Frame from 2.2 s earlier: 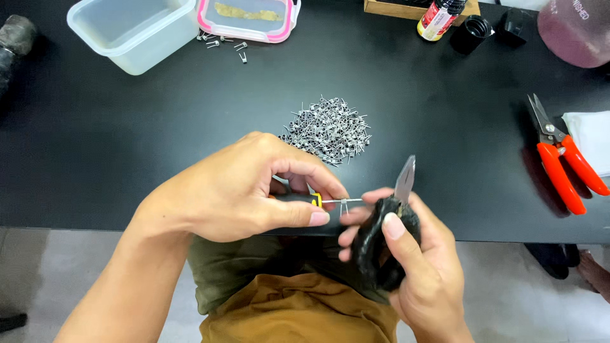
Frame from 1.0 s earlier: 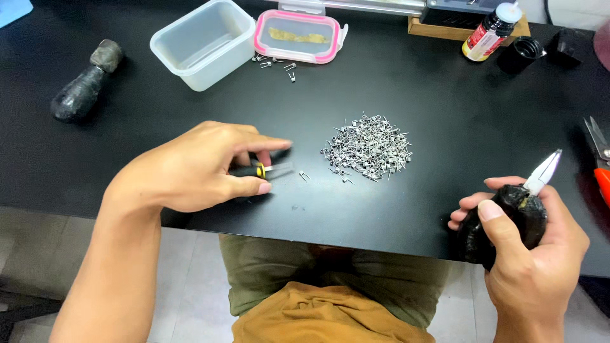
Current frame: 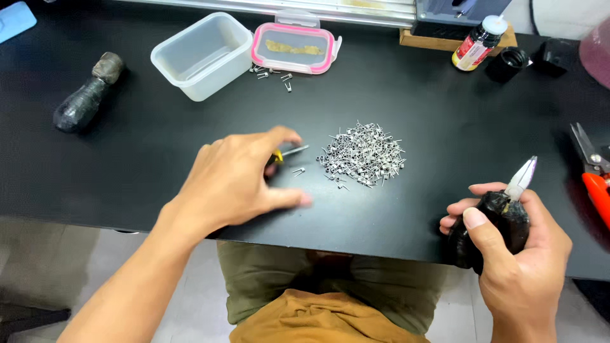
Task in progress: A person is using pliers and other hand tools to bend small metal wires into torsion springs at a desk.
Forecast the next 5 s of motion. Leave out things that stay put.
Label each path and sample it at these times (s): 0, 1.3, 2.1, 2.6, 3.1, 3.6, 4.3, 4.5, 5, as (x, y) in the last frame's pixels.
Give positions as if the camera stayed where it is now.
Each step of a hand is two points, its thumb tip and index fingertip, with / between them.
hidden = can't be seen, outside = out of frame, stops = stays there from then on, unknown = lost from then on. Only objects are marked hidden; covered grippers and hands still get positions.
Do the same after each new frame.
pliers with black taped handles: (496, 217) (506, 189) (506, 189) (490, 189) (432, 214) (424, 219) (439, 233) (448, 234) (447, 229)
small black and yellow screwdriver: (273, 159) (307, 168) (363, 231) (356, 214) (353, 183) (352, 191) (349, 195) (351, 194) (351, 199)
small wire torsion spring: hidden hidden (401, 226) (389, 207) (386, 160) (380, 165) (378, 177) (381, 177) (385, 184)
left hand: (310, 204)/(295, 147) (323, 174)/(333, 165) (381, 246)/(396, 239) (374, 226)/(390, 206) (368, 192)/(391, 154) (367, 201)/(384, 156) (364, 203)/(380, 167) (365, 204)/(378, 164) (369, 209)/(384, 182)
right hand: (475, 207)/(474, 197) (346, 201)/(349, 199) (404, 226)/(399, 226) (499, 220)/(499, 163) (422, 214)/(426, 176) (417, 216)/(418, 179) (433, 229)/(431, 197) (438, 236)/(432, 200) (433, 235)/(427, 198)

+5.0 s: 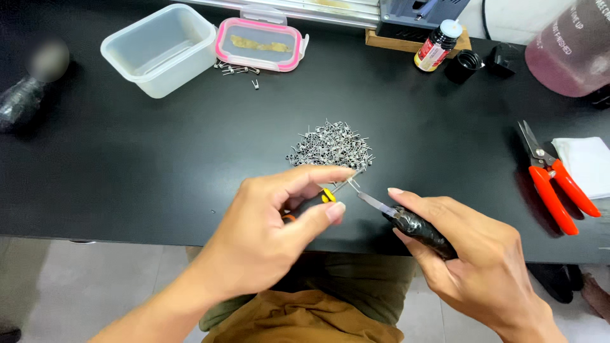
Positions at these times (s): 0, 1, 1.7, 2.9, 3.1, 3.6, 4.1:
pliers with black taped handles: (412, 225) (410, 233) (410, 227) (405, 252) (422, 253) (427, 285) (419, 285)
small black and yellow screwdriver: (320, 199) (323, 205) (312, 205) (292, 214) (276, 223) (277, 263) (285, 264)
small wire torsion spring: (353, 183) (351, 194) (341, 195) (334, 198) (332, 208) (328, 267) (334, 271)
left hand: (338, 208)/(351, 180) (328, 214)/(353, 199) (334, 212)/(338, 203) (321, 197)/(329, 200) (322, 212)/(325, 207) (330, 264)/(322, 257) (335, 262)/(332, 256)
right hand: (400, 231)/(393, 196) (404, 229)/(392, 202) (405, 231)/(392, 200) (396, 264)/(385, 217) (423, 278)/(401, 201) (419, 259)/(386, 241) (398, 247)/(376, 242)

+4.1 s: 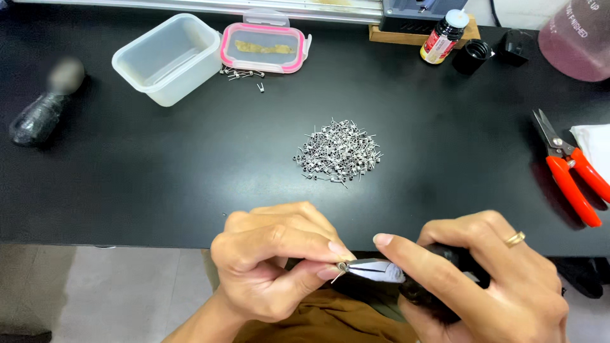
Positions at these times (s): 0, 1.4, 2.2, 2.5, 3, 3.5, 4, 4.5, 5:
pliers with black taped handles: (427, 281) (437, 282) (428, 282) (430, 285) (425, 295) (430, 288) (431, 287) (427, 290) (434, 291)
small black and yellow screwdriver: (292, 263) hidden hidden hidden (298, 279) (296, 277) (293, 275) (294, 280) (296, 281)
small wire torsion spring: (341, 269) (345, 278) (344, 269) (340, 276) (336, 295) (345, 284) (343, 280) (345, 286) (344, 296)
left hand: (341, 260)/(338, 254) (339, 257)/(338, 262) (336, 250)/(332, 255) (333, 255)/(332, 263) (342, 296)/(327, 281) (347, 281)/(340, 274) (347, 276)/(337, 269) (346, 281)/(340, 277) (347, 293)/(340, 286)
right hand: (406, 244)/(383, 239) (424, 265)/(396, 238) (422, 270)/(387, 241) (433, 263)/(387, 245) (399, 282)/(375, 263) (424, 261)/(387, 248) (433, 261)/(389, 246) (447, 269)/(388, 253) (417, 279)/(392, 259)

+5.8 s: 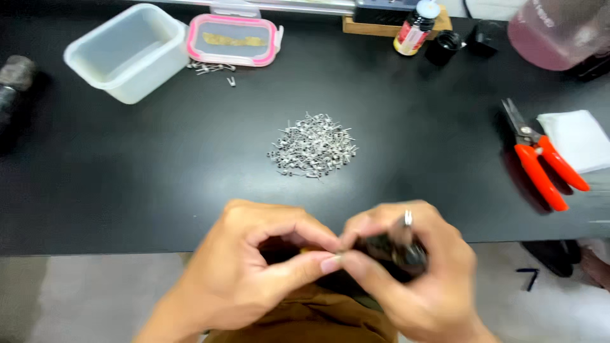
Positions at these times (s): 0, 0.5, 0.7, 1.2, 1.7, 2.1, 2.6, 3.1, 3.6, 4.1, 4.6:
pliers with black taped handles: (398, 250) (391, 227) (392, 231) (326, 268) (323, 265) (338, 275) (329, 271) (333, 290) (356, 275) (368, 225) (401, 236)
small black and yellow screwdriver: (294, 251) (311, 238) (295, 226) (287, 196) (291, 196) (287, 199) (284, 206) (289, 206) (289, 210) (299, 223) (215, 167)
small wire torsion spring: (340, 253) (357, 231) (337, 226) (324, 194) (324, 193) (321, 195) (320, 203) (323, 201) (326, 206) (343, 218) (250, 163)
left hand: (341, 259)/(339, 253) (323, 249)/(355, 241) (314, 242)/(338, 229) (302, 209)/(323, 194) (313, 210)/(327, 193) (307, 214)/(320, 196) (307, 219)/(321, 205) (310, 220)/(323, 201) (309, 227)/(327, 205) (326, 242)/(346, 230) (233, 179)/(250, 165)
right hand: (337, 252)/(364, 232) (352, 238)/(370, 211) (392, 243)/(376, 207) (328, 263)/(300, 242) (323, 255)/(297, 246) (336, 271)/(311, 252) (327, 264)/(303, 258) (329, 287)/(305, 271) (359, 270)/(334, 256) (340, 222)/(356, 211) (397, 238)/(386, 216)

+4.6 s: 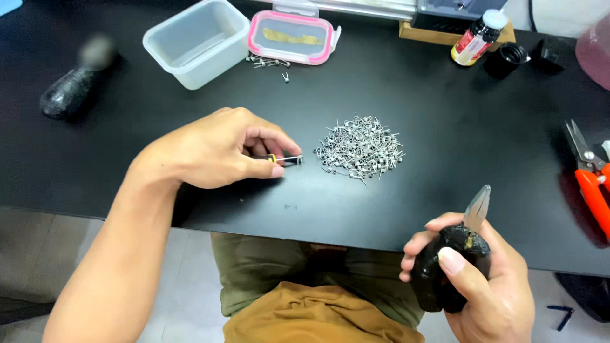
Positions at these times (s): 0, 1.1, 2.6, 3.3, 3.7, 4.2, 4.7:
pliers with black taped handles: (457, 250) (518, 207) (518, 207) (509, 192) (447, 219) (436, 223) (436, 223)
small black and yellow screwdriver: (267, 159) (281, 150) (363, 228) (359, 204) (361, 187) stops
small wire torsion spring: hidden hidden (404, 220) (396, 192) (397, 163) (395, 165) (394, 167)
left hand: (283, 173)/(299, 162) (308, 166)/(302, 145) (383, 245)/(394, 236) (376, 213)/(401, 188) (378, 198)/(400, 154) stops
right hand: (443, 251)/(430, 228) (467, 199)/(470, 182) (405, 229)/(407, 224) (505, 222)/(503, 169) (429, 215)/(436, 175) (423, 218)/(425, 180) (420, 221)/(425, 180)

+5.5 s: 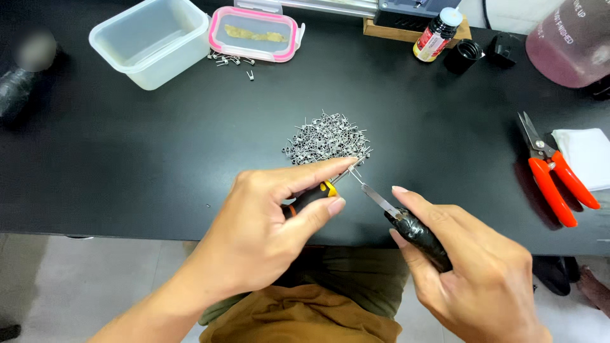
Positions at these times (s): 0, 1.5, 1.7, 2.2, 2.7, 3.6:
small black and yellow screwdriver: (321, 192) (328, 208) (325, 204) (324, 203) (307, 219) (290, 209)
small wire torsion spring: (355, 172) (361, 197) (356, 190) (354, 192) (345, 195) (340, 199)
left hand: (337, 202)/(353, 163) (340, 214)/(362, 204) (342, 213)/(360, 185) (337, 212)/(354, 198) (328, 216)/(343, 207) (330, 199)/(334, 212)
right hand: (401, 227)/(398, 193) (402, 223)/(393, 199) (402, 235)/(392, 201) (404, 233)/(392, 200) (407, 235)/(389, 200) (403, 241)/(387, 204)

